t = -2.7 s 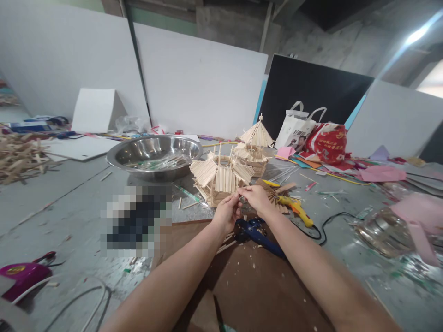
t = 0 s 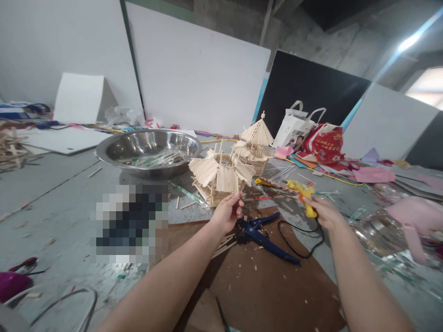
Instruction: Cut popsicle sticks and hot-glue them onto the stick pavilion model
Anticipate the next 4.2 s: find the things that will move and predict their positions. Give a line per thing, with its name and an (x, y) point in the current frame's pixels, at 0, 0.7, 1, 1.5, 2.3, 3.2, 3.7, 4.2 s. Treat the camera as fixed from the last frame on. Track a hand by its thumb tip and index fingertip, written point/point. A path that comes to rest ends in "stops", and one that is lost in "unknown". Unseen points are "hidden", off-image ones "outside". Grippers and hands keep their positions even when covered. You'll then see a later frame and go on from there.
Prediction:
yellow hot glue gun: (303, 193) (275, 173) (265, 173) (262, 173) (265, 180) (262, 185) (265, 184) (268, 182)
right hand: (300, 199)/(302, 201) (267, 186)/(268, 185) (260, 185)/(258, 179) (257, 183)/(258, 180) (262, 191)/(260, 186) (259, 193)/(262, 195) unknown

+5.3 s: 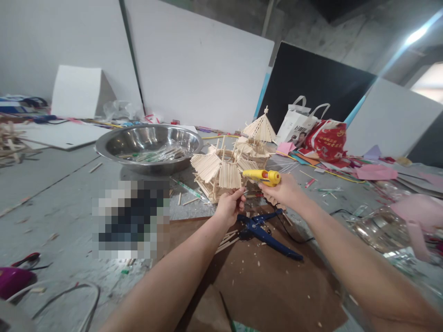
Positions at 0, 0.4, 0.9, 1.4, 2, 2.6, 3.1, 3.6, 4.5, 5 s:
yellow hot glue gun: (264, 177) (265, 177) (265, 176) (265, 176) (266, 176) (265, 176) (267, 176) (279, 176) (268, 185) (266, 186)
right hand: (261, 185)/(263, 185) (262, 185)/(264, 185) (262, 184)/(263, 183) (261, 185)/(263, 185) (262, 186)/(263, 185) (261, 186)/(263, 184) (262, 185)/(263, 183) (270, 185)/(271, 185) (263, 193)/(261, 188) (262, 193)/(261, 187)

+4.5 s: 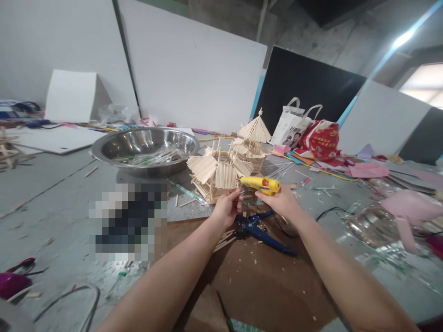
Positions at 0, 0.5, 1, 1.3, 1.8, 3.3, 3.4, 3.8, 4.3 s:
yellow hot glue gun: (263, 185) (261, 186) (259, 185) (258, 184) (257, 182) (264, 178) (273, 177) (305, 188) (285, 204)
short wooden stick: (242, 190) (242, 190) (241, 189) (241, 189) (239, 186) (240, 186) (241, 187) (249, 198) (252, 226)
left hand: (241, 190)/(241, 190) (242, 190)/(242, 191) (242, 190)/(241, 191) (242, 190)/(241, 191) (242, 190)/(242, 190) (240, 191)/(240, 190) (241, 192)/(241, 192) (248, 203)/(251, 204) (258, 231)/(259, 222)
right hand: (258, 193)/(256, 188) (257, 193)/(257, 187) (258, 191)/(261, 191) (258, 191)/(260, 191) (257, 188)/(259, 187) (259, 185)/(261, 186) (265, 184)/(268, 184) (298, 184)/(297, 190) (281, 208)/(273, 201)

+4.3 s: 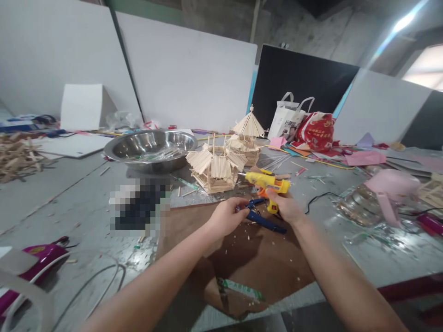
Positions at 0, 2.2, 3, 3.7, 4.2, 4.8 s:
yellow hot glue gun: (270, 186) (235, 214) (223, 200) (223, 200) (226, 201) (230, 204)
left hand: (248, 211)/(250, 205) (245, 232)/(248, 225) (239, 223)/(235, 223) (238, 223)/(236, 222) (240, 226)/(239, 224) (241, 229)/(243, 229)
right hand: (266, 189)/(261, 186) (269, 170)/(269, 171) (259, 202)/(252, 198) (252, 202)/(249, 199) (253, 205)/(250, 202) (251, 206)/(252, 204)

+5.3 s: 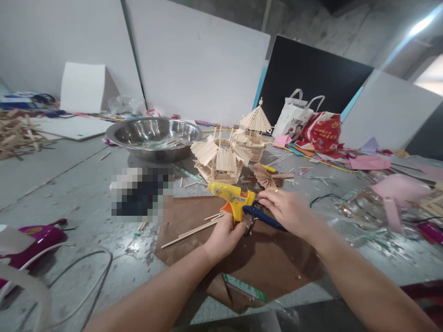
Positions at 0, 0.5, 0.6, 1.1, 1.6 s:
yellow hot glue gun: (234, 196) (234, 196) (233, 196) (242, 198) (278, 180)
left hand: (244, 222)/(244, 224) (246, 222)/(244, 224) (247, 220)/(245, 222) (256, 226)/(254, 226) (219, 208)/(219, 210)
right hand: (261, 200)/(257, 200) (260, 199)/(256, 205) (262, 198)/(255, 197) (248, 212)/(244, 210) (281, 181)/(283, 190)

